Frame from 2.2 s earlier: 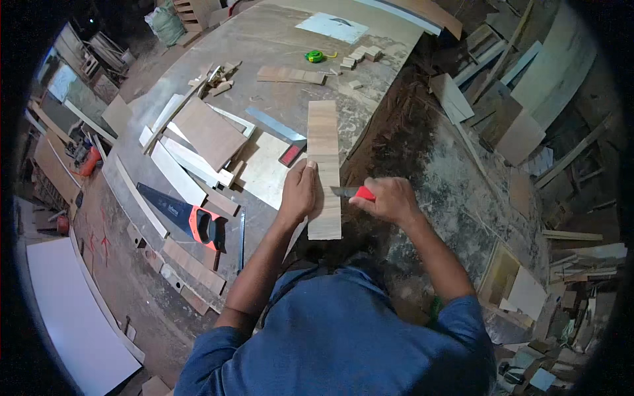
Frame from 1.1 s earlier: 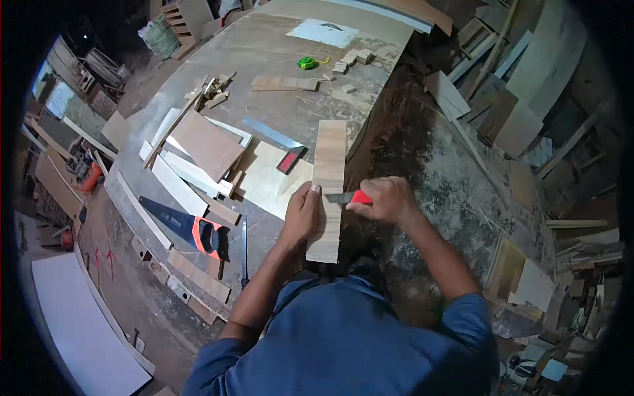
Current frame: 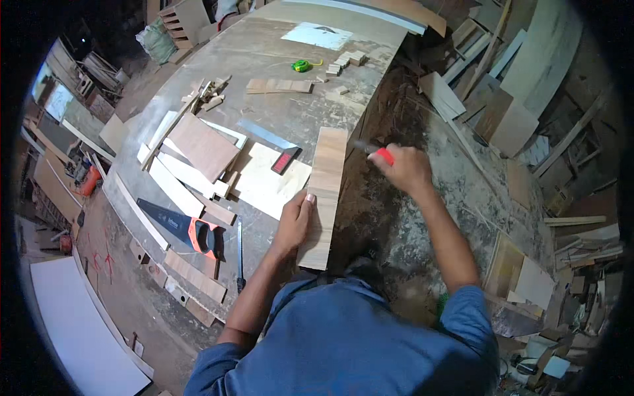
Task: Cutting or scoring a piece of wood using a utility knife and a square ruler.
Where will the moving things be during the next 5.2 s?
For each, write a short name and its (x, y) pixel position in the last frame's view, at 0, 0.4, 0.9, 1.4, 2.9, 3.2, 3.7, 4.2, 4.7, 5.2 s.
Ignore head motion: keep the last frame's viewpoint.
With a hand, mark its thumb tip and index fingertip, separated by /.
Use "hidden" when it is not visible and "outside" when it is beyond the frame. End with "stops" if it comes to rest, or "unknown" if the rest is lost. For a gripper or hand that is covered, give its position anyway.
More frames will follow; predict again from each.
rectangular wood-grain plywood strip: (324, 196) (327, 199) (339, 213) (350, 185) (385, 150) (377, 135) (388, 136) (391, 142) (395, 145) (398, 145)
red utility knife: (385, 156) (398, 147) (393, 146) (399, 163) (417, 158) (428, 172) (429, 158) (427, 151) (424, 166) (428, 150)
left hand: (310, 195)/(314, 201) (312, 198)/(316, 203) (335, 226)/(324, 219) (338, 190)/(324, 172) (385, 160)/(386, 158) (379, 147)/(380, 145) (381, 146)/(385, 142) (385, 150)/(390, 148) (389, 154)/(392, 153) (393, 153)/(394, 152)
right hand: (369, 159)/(390, 160) (382, 145)/(403, 150) (373, 153)/(383, 152) (383, 182)/(385, 181) (404, 163)/(406, 167) (421, 172)/(427, 174) (421, 167)/(433, 158) (418, 160)/(431, 151) (417, 176)/(429, 161) (419, 161)/(432, 149)

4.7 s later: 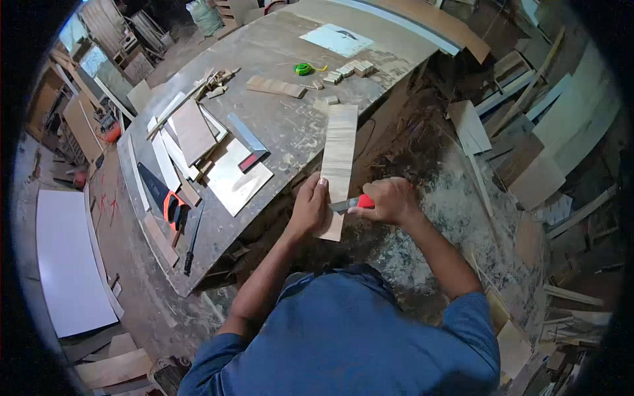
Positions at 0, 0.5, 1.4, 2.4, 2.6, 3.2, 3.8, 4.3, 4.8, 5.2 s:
rectangular wood-grain plywood strip: (337, 171) (339, 171) (337, 185) (350, 202) (349, 201) (340, 205) (345, 216) (341, 212) (339, 208) (333, 214)
red utility knife: (367, 202) (377, 185) (375, 182) (431, 150) (403, 176) (397, 171) (393, 187) (394, 182) (400, 170) (428, 155)
left hand: (323, 179)/(334, 179) (327, 180)/(335, 178) (321, 196)/(332, 193) (328, 218)/(332, 212) (328, 217)/(331, 212) (329, 223)/(329, 213) (342, 232)/(340, 209) (338, 230)/(337, 207) (338, 228)/(332, 208) (329, 235)/(328, 223)
right hand: (352, 211)/(377, 198) (360, 195)/(385, 185) (359, 187)/(384, 179) (414, 147)/(433, 155) (387, 177)/(413, 173) (378, 174)/(384, 163) (375, 185)/(375, 179) (378, 180)/(400, 179) (384, 168)/(406, 170) (420, 149)/(428, 167)

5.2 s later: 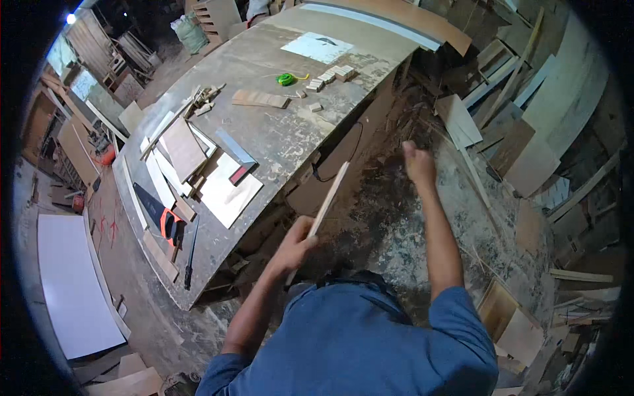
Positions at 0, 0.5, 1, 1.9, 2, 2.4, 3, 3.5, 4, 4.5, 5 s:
rectangular wood-grain plywood strip: (319, 219) (288, 216) (328, 213) (290, 204) (281, 200) (246, 187) (239, 189) (241, 187) (250, 163) (275, 137) (292, 167)
red utility knife: (410, 151) (425, 186) (393, 172) (345, 154) (327, 146) (278, 151) (277, 154) (277, 167) (303, 152) (317, 194) (331, 202)
left hand: (317, 239)/(316, 228) (291, 225)/(290, 219) (328, 226)/(325, 215) (289, 219)/(298, 205) (277, 216)/(287, 200) (245, 194)/(252, 175) (246, 205)/(245, 177) (232, 184)/(238, 172) (241, 160)/(248, 151) (259, 130)/(266, 123) (277, 161)/(286, 153)
right hand: (401, 146)/(412, 163) (421, 177)/(425, 192) (374, 170)/(373, 169) (322, 155)/(321, 149) (305, 149)/(309, 144) (257, 153)/(284, 153) (254, 158)/(287, 149) (256, 171)/(284, 165) (283, 152)/(306, 149) (298, 206)/(321, 189) (316, 213)/(337, 196)

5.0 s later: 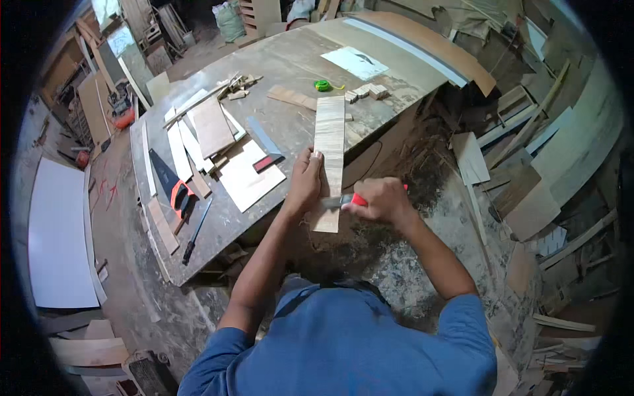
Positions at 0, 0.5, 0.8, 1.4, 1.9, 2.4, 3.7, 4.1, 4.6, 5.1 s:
rectangular wood-grain plywood strip: (329, 162) (337, 175) (333, 177) (330, 188) (324, 192) (273, 167) (242, 200) (245, 198) (237, 205) (241, 216)
red utility knife: (361, 200) (376, 188) (371, 189) (380, 170) (361, 163) (322, 251) (271, 205) (270, 195) (292, 159) (286, 165)
left hand: (318, 153)/(326, 149) (327, 164)/(335, 159) (323, 166)/(333, 161) (317, 184)/(323, 180) (314, 188)/(318, 184) (263, 165)/(271, 160) (231, 190)/(249, 193) (239, 190)/(249, 190) (230, 198)/(242, 194) (235, 226)/(246, 206)
right hand: (345, 207)/(367, 196) (359, 197)/(381, 186) (356, 198)/(378, 186) (368, 170)/(377, 163) (355, 164)/(359, 158) (315, 258)/(318, 249) (264, 207)/(268, 201) (258, 196)/(274, 192) (278, 164)/(295, 160) (267, 174)/(281, 167)

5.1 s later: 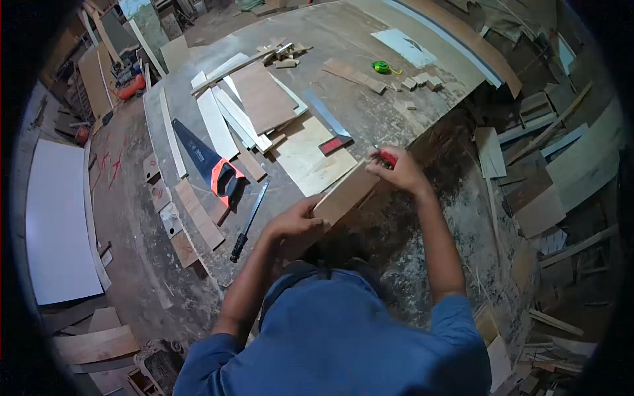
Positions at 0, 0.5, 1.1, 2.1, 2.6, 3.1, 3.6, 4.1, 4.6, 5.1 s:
rectangular wood-grain plywood strip: (330, 210) (294, 155) (286, 162) (378, 169) (381, 179) (392, 180) (394, 174) (398, 182) (392, 173) (389, 149)
red utility knife: (389, 158) (359, 180) (357, 194) (420, 170) (422, 154) (428, 136) (420, 135) (423, 139) (443, 147) (420, 168)
left hand: (323, 222)/(332, 198) (288, 179)/(270, 170) (322, 196)/(326, 205) (394, 217)/(394, 218) (397, 228)/(395, 226) (401, 234)/(399, 229) (403, 234)/(399, 230) (408, 240)/(405, 241) (402, 236)/(400, 221) (398, 192)/(384, 175)
right hand: (369, 165)/(379, 158) (341, 180)/(344, 180) (341, 195)/(356, 196) (407, 180)/(421, 173) (411, 159)/(421, 157) (418, 135)/(426, 139) (411, 147)/(425, 129) (413, 150)/(427, 136) (431, 144)/(433, 153) (402, 176)/(399, 167)

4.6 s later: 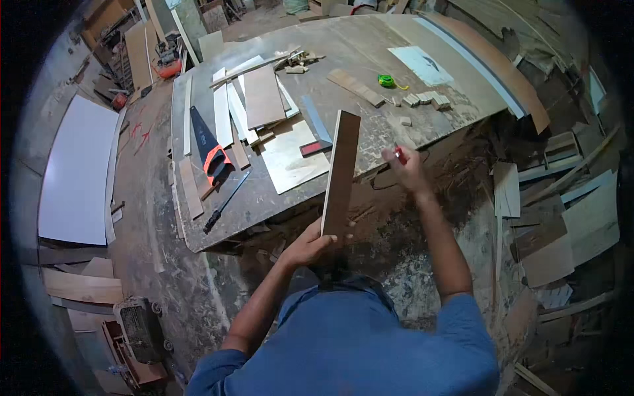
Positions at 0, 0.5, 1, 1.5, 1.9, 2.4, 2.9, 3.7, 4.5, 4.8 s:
rectangular wood-grain plywood strip: (341, 176) (341, 152) (327, 157) (316, 139) (308, 134) (295, 121) (281, 117) (262, 162) (350, 188) (347, 193)
red utility knife: (401, 156) (375, 177) (370, 163) (347, 164) (333, 165) (307, 158) (297, 163) (332, 219) (415, 214) (424, 206)
left hand: (337, 240)/(344, 227) (337, 195)/(333, 177) (319, 184)/(324, 186) (293, 167)/(303, 164) (278, 161)/(288, 160) (265, 146)/(274, 147) (258, 142)/(271, 140) (253, 180)/(262, 179) (343, 205)/(349, 208) (344, 211)/(351, 214)
right hand: (383, 151)/(393, 162) (352, 181)/(354, 172) (362, 157)/(362, 168) (343, 162)/(344, 172) (328, 156)/(329, 170) (306, 152)/(307, 167) (294, 159)/(298, 174) (327, 217)/(335, 207) (409, 221)/(414, 217) (420, 208)/(425, 207)

